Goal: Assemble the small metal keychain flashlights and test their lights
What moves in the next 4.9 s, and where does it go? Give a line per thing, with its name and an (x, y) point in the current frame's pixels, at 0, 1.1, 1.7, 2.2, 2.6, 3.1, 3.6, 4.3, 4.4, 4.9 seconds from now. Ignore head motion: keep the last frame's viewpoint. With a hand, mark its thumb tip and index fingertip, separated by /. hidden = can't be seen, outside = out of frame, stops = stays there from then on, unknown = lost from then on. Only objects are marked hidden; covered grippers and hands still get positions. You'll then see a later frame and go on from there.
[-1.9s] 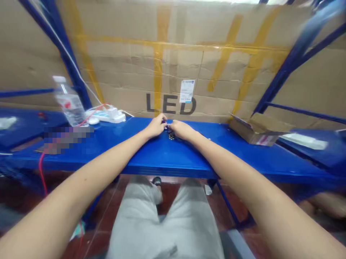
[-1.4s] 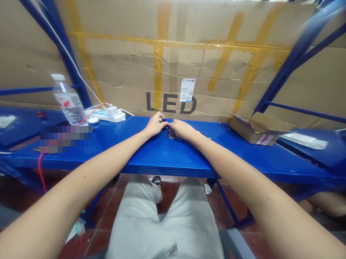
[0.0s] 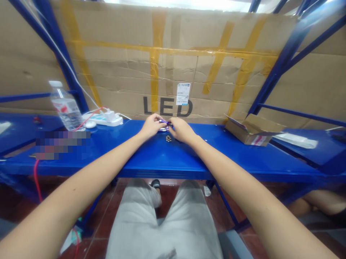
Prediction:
blue metal keychain flashlight: (164, 122) (158, 128) stops
left hand: (167, 124)/(163, 120) (156, 111)/(163, 118) (155, 110)/(163, 117) (152, 109)/(164, 117) stops
right hand: (169, 126)/(168, 125) (161, 132)/(161, 132) (161, 132)/(159, 131) (162, 133)/(162, 133) (162, 132)/(161, 131) stops

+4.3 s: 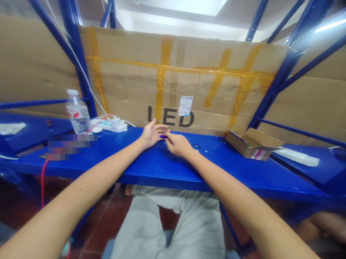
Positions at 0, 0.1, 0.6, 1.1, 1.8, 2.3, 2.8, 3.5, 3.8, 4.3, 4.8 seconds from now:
blue metal keychain flashlight: (163, 137) (163, 137) (163, 138) (164, 139) (170, 135) (168, 137) (168, 137) (164, 136) (164, 136) hidden hidden
green metal flashlight body: hidden hidden hidden hidden hidden hidden hidden (139, 146) (143, 145) (172, 135) (180, 130)
left hand: (155, 118)/(167, 127) (155, 118)/(167, 127) (155, 118)/(167, 127) (156, 118)/(168, 127) (170, 137)/(169, 136) (164, 140)/(163, 140) (164, 141)/(162, 141) (157, 134)/(155, 134) (140, 152)/(148, 143) (174, 141)/(175, 129) (168, 145)/(170, 148)
right hand: (166, 140)/(164, 137) (166, 140)/(164, 137) (166, 141)/(163, 138) (166, 141)/(163, 139) (170, 138)/(170, 134) (174, 141)/(171, 141) (173, 141)/(171, 142) (180, 137)/(178, 138) (183, 136)/(180, 138) (174, 138)/(175, 140) (178, 136)/(178, 136)

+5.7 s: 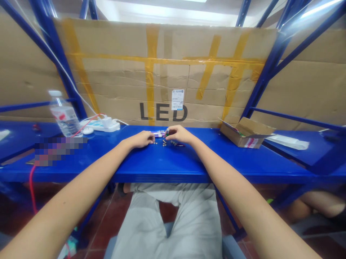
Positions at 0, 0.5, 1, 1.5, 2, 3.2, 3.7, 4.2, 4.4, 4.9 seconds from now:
green metal flashlight body: (168, 133) (162, 140) (163, 140) (162, 139) (165, 130) (165, 129) stops
left hand: (152, 142)/(154, 143) (150, 142)/(148, 142) (149, 143)/(149, 142) (152, 139)/(154, 138) (162, 132)/(164, 130) (162, 131)/(164, 130) (163, 132)/(165, 130) (161, 131)/(163, 128) (159, 131)/(161, 129) (151, 143)/(155, 143)
right hand: (165, 139)/(166, 137) (161, 147)/(160, 145) (161, 146)/(160, 144) (162, 144)/(161, 144) (167, 133)/(162, 132) (169, 132)/(163, 131) stops

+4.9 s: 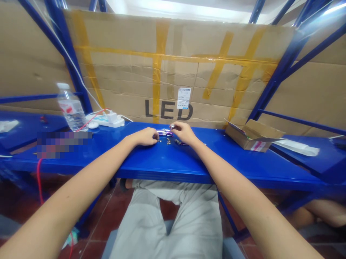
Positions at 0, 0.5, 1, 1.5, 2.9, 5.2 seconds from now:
left hand: (155, 140)/(158, 141) (159, 142)/(160, 142) (159, 138)/(161, 139) (168, 132)/(170, 129) (162, 141)/(163, 142) unknown
right hand: (173, 130)/(169, 128) (167, 135)/(168, 133) (171, 136)/(168, 134) (171, 135)/(166, 134) (172, 134)/(169, 133) (170, 132)/(169, 129)

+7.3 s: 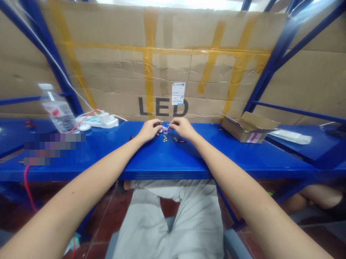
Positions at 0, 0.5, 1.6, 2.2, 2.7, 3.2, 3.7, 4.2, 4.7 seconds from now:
green metal flashlight body: (160, 124) (162, 127) (166, 127) (169, 128) (167, 129) (165, 129) (166, 128) (166, 128) (171, 129)
small flashlight end cap with keychain clip: (171, 124) (170, 125) (171, 126) (172, 128) (173, 129) (173, 129) (172, 128) (171, 128) (175, 130)
left hand: (163, 126)/(163, 125) (167, 127)/(168, 129) (167, 126)/(167, 128) (167, 129)/(169, 131) (169, 130)/(169, 131) (169, 129)/(171, 128) (169, 128)/(170, 132) (168, 127)/(166, 133) (169, 132)/(170, 133)
right hand: (170, 126)/(169, 129) (171, 125)/(170, 126) (170, 126)/(171, 130) (170, 130)/(174, 131) (172, 130)/(176, 131) (172, 128)/(176, 130) (172, 129)/(176, 132) (172, 129)/(176, 133) (174, 131)/(179, 131)

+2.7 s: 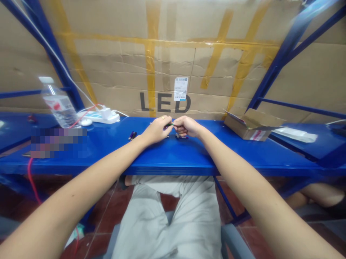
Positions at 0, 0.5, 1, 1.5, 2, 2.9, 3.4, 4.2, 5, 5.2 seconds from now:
green metal flashlight body: (169, 125) (167, 124) (168, 124) (168, 124) (173, 125) (173, 124) (171, 124) (164, 122) (161, 124) (158, 122)
small flashlight end cap with keychain clip: (175, 125) (175, 125) (174, 124) (173, 124) (177, 126) (177, 125) (175, 126) (184, 131) hidden hidden
left hand: (171, 126)/(171, 127) (171, 125)/(173, 124) (171, 124)/(172, 128) (170, 123)/(168, 129) (171, 128)/(172, 129) (171, 125)/(172, 129) (170, 125)/(172, 126) (166, 122)/(168, 121) (162, 122)/(165, 123) (159, 122)/(161, 122)
right hand: (174, 126)/(178, 127) (174, 124)/(178, 126) (174, 125)/(178, 128) (175, 125)/(178, 129) (176, 127)/(181, 127) (175, 124)/(180, 124) (174, 125)/(179, 126) (186, 133)/(184, 132) (175, 126)/(171, 126) (169, 126)/(166, 127)

